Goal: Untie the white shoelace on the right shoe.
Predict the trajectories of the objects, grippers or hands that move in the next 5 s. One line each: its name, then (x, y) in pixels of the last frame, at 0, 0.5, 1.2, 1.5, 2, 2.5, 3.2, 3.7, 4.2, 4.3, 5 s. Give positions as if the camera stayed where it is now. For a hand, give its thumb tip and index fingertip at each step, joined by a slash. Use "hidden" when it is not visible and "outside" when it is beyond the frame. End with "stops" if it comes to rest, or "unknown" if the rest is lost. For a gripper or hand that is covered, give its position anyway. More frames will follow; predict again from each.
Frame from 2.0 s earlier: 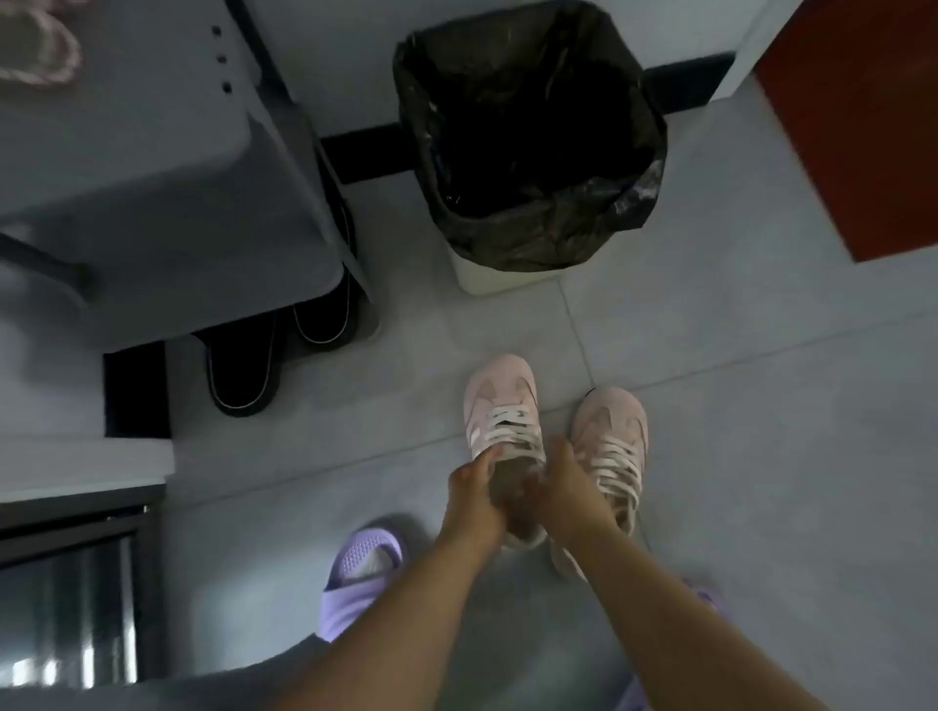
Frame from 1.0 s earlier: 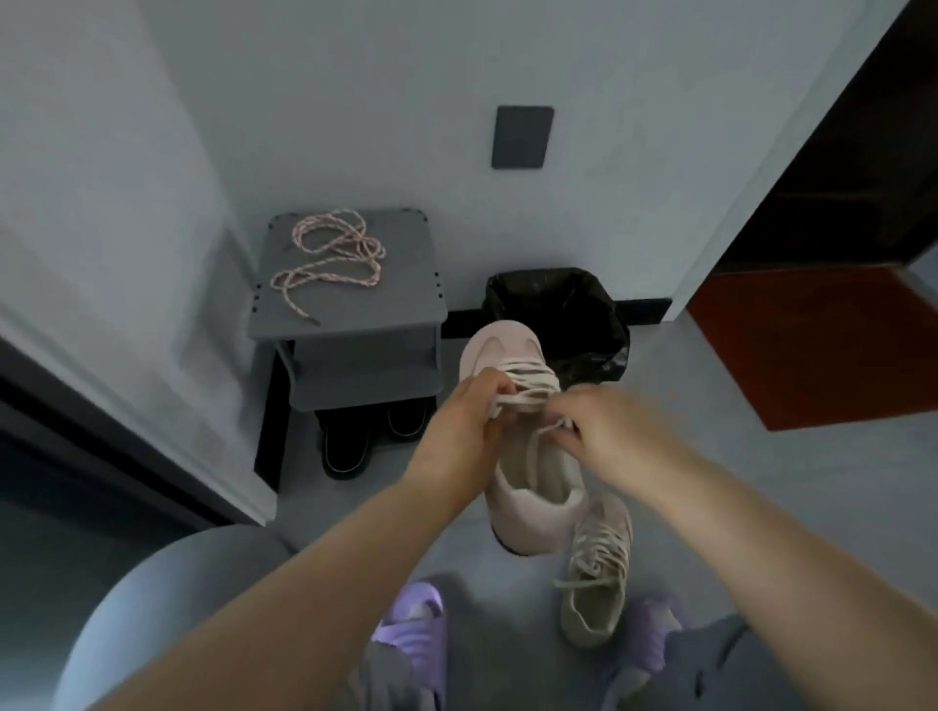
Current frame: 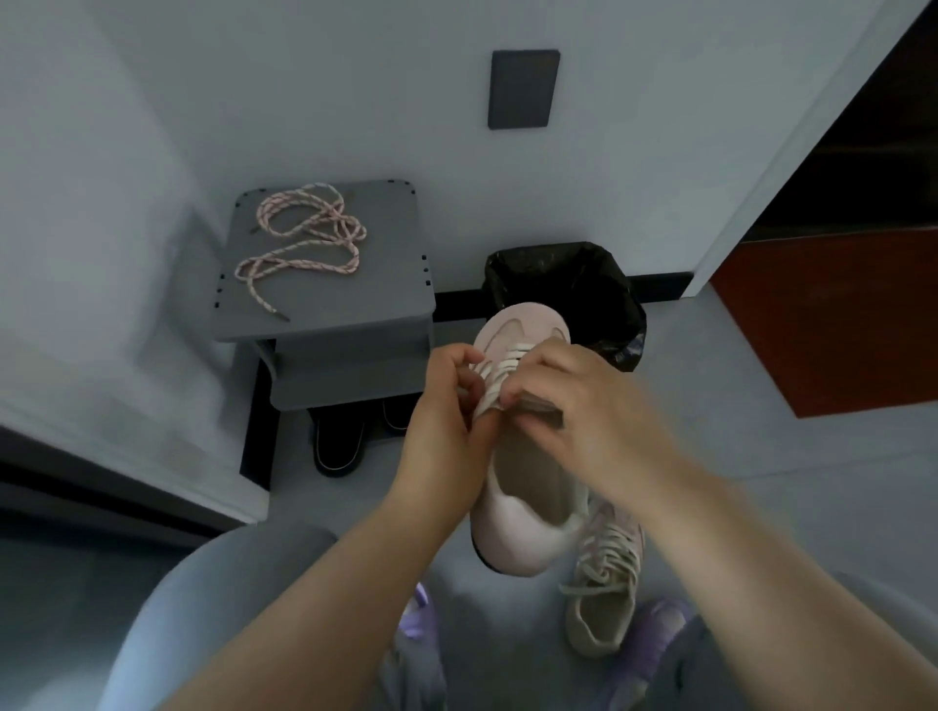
pink sneaker: (525, 440) (517, 636) (564, 640) (562, 658) (576, 657) (578, 678) outside (573, 674) stops
white shoelace: (503, 374) (532, 557) (570, 557) (582, 601) (599, 606) (601, 613) outside (594, 591) (592, 587) (593, 587) (584, 568)
left hand: (506, 389)/(495, 357) (507, 614)/(472, 491) (529, 634)/(543, 586) (520, 639)/(543, 585) (511, 638)/(537, 582) (512, 649)/(539, 606) (566, 659)/(598, 701) (550, 576)/(539, 574) (573, 606)/(543, 614) (563, 601)/(540, 624) (476, 455)/(464, 417)
right hand: (506, 417)/(503, 403) (492, 655)/(493, 647) (587, 616)/(574, 581) (583, 632)/(612, 641) (606, 504)/(621, 539) (683, 603)/(669, 513) (614, 659)/(620, 583) (618, 629)/(627, 629) (631, 575)/(639, 586) (606, 602)/(631, 611) (729, 502)/(720, 494)

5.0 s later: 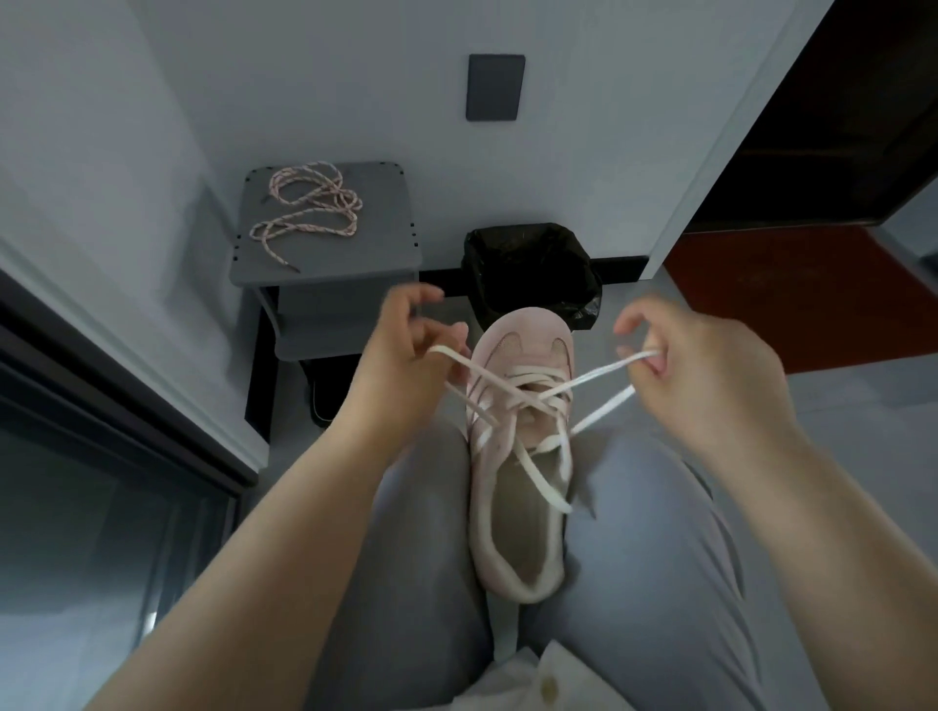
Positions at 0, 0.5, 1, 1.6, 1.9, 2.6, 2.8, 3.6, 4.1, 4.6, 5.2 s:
white shoelace: (531, 399) (525, 393) (529, 407) (526, 402) (524, 397) (534, 395) (532, 393) (534, 399) (535, 387) (529, 381) (529, 373)
left hand: (457, 325)/(449, 301) (413, 382)/(414, 321) (533, 412)/(515, 412) (491, 370)/(490, 343) (445, 311)/(451, 304) (350, 335)/(368, 304) (361, 344)/(397, 316) (520, 394)/(511, 394) (469, 332)/(477, 292) (391, 290)/(378, 278) (296, 279)/(276, 253)
right hand: (625, 351)/(617, 342) (618, 424)/(634, 449) (540, 403)/(541, 398) (538, 382)/(548, 406) (548, 394)/(545, 388) (691, 277)/(689, 302) (732, 289)/(764, 298) (541, 384)/(550, 394) (571, 389)/(584, 400) (723, 297)/(739, 318) (728, 375)/(668, 386)

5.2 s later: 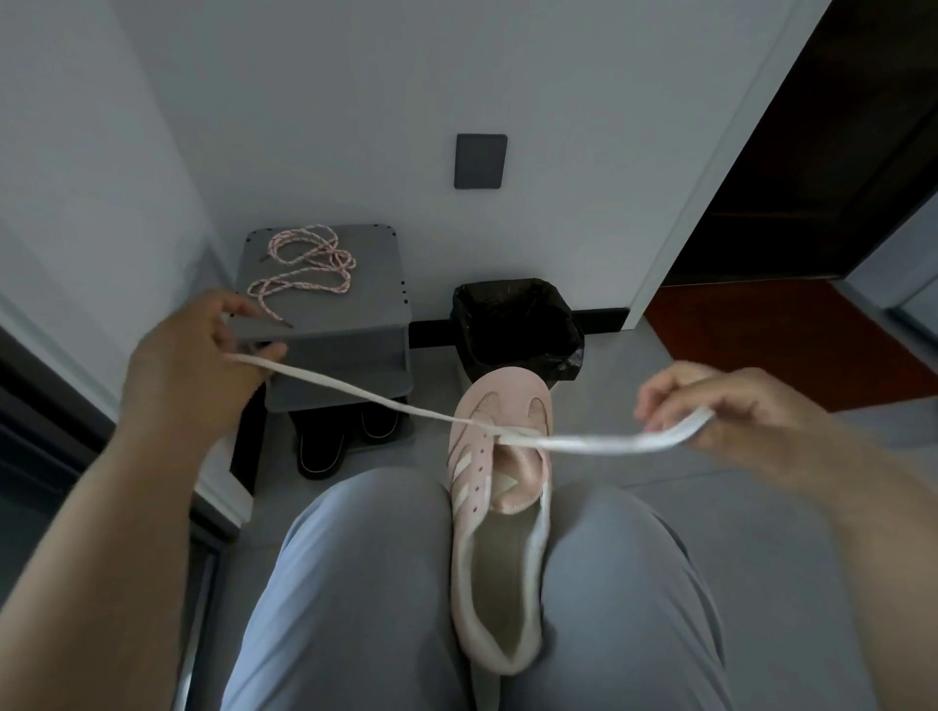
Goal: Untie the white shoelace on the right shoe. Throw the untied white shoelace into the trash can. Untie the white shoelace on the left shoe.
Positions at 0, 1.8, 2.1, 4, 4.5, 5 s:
pink sneaker: (500, 513) (501, 517) (498, 519) hidden (449, 509) (449, 509)
pink sneaker: hidden hidden hidden (560, 557) (559, 555) (499, 498)
white shoelace: (506, 434) (658, 462) (556, 449) hidden (498, 364) (498, 364)
white shoelace: hidden hidden hidden (566, 549) (564, 542) (499, 480)
left hand: (290, 343)/(273, 319) (485, 448)/(508, 372) (488, 445)/(499, 373) unknown
right hand: (677, 442)/(632, 448) (581, 327)/(585, 335) (531, 456)/(537, 451) unknown

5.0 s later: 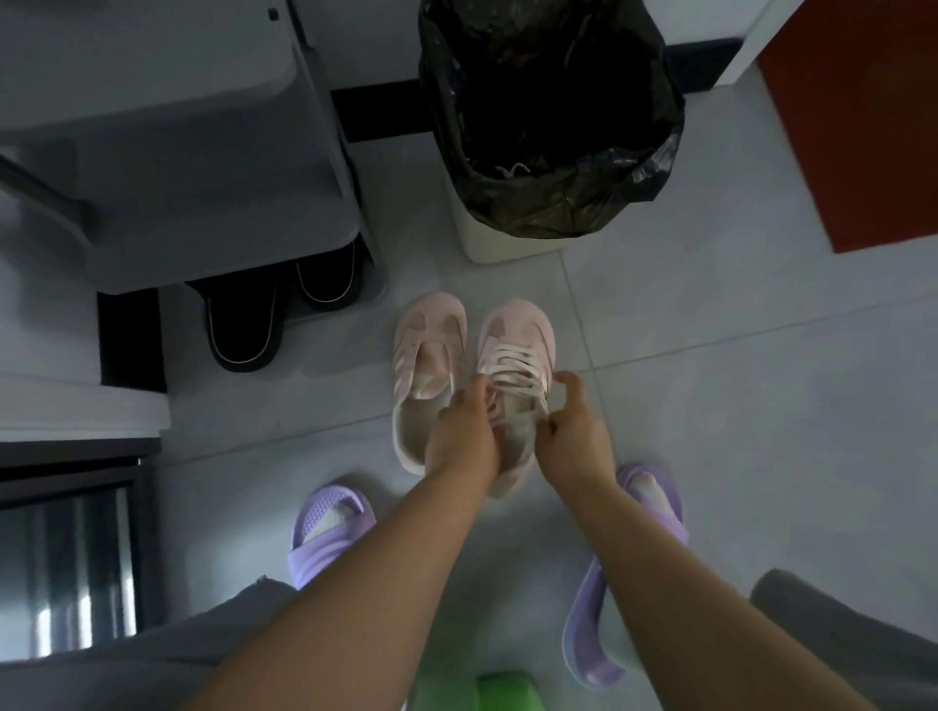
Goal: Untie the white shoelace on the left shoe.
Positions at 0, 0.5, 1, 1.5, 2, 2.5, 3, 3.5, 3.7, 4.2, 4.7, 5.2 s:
pink sneaker: (513, 393) (564, 371) (573, 366) (635, 327) (658, 297) (697, 319) (625, 284) (444, 496) (479, 639) outside outside (494, 673)
white shoelace: (513, 368) (576, 333) (595, 254) (646, 231) (726, 149) (772, 216) (666, 179) (447, 401) (483, 538) (533, 654) (495, 617) (492, 535)
left hand: (491, 405)/(486, 379) (545, 382)/(536, 389) (486, 310)/(484, 250) (586, 323)/(617, 164) (755, 390)/(627, 93) (597, 331)/(616, 145) (529, 296)/(605, 128) (364, 549)/outside outside outside unknown
right hand: (547, 416)/(552, 372) (612, 384)/(618, 341) (726, 341)/(734, 338) (682, 321)/(745, 347) unknown

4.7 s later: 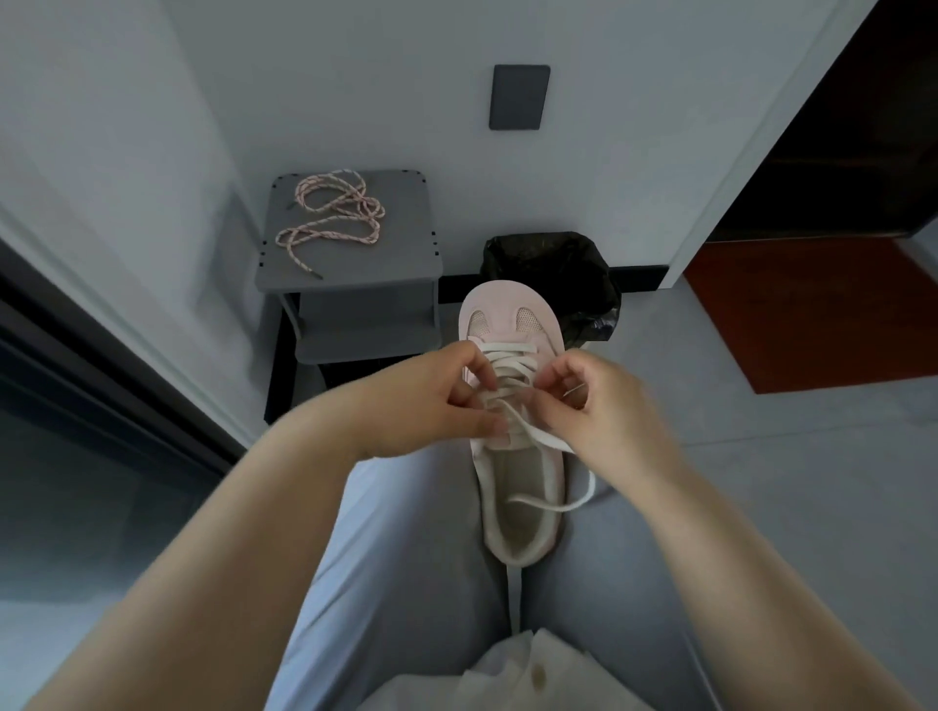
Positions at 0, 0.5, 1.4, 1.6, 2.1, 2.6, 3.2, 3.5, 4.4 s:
white shoelace: (520, 396) (519, 393) (543, 374) (534, 377) (501, 378) (489, 368) (512, 379) (519, 382) (516, 355)
left hand: (514, 424)/(501, 395) (328, 258)/(353, 273) (511, 386)/(502, 394) (493, 384)/(478, 388) (447, 337)/(437, 328) (226, 217)/(258, 227) (512, 382)/(487, 359) (517, 384)/(498, 387) (362, 292)/(334, 283)
right hand: (521, 391)/(534, 391) (553, 369)/(559, 387) (624, 321)/(636, 330) (623, 383)/(619, 369) (512, 401)/(544, 365) (534, 402)/(541, 374) (525, 364)/(539, 380) (515, 348)/(536, 360) (689, 282)/(729, 289)

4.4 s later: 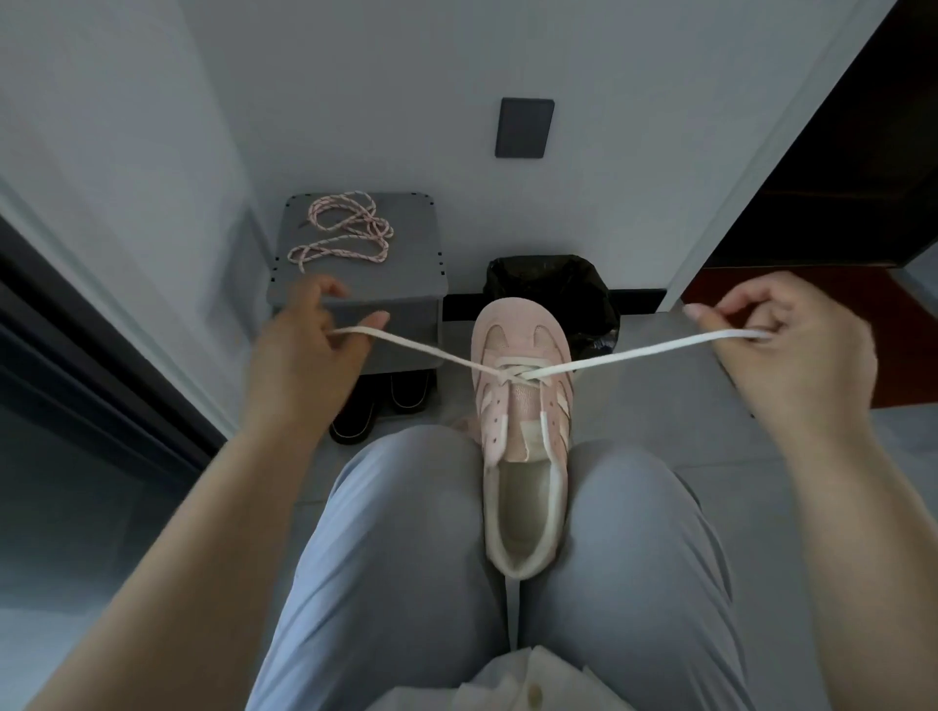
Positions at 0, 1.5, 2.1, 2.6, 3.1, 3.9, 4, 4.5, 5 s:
white shoelace: (520, 372) (523, 389) (544, 374) (520, 370) (473, 371) (535, 395) (538, 395) (560, 397) (598, 209)
left hand: (375, 308)/(348, 299) (500, 377)/(501, 368) (479, 359)/(474, 342) (421, 338)/(429, 330) (315, 257)/(374, 289) (473, 379)/(470, 323) (503, 387)/(488, 304) (542, 400)/(509, 300) (552, 335)/(571, 343)
right hand: (684, 307)/(723, 314) (556, 367)/(555, 350) (633, 322)/(663, 367) (738, 275)/(738, 275) (490, 456)/(535, 338) (507, 365)/(517, 366) (510, 358)/(525, 367) (512, 338)/(536, 354) outside

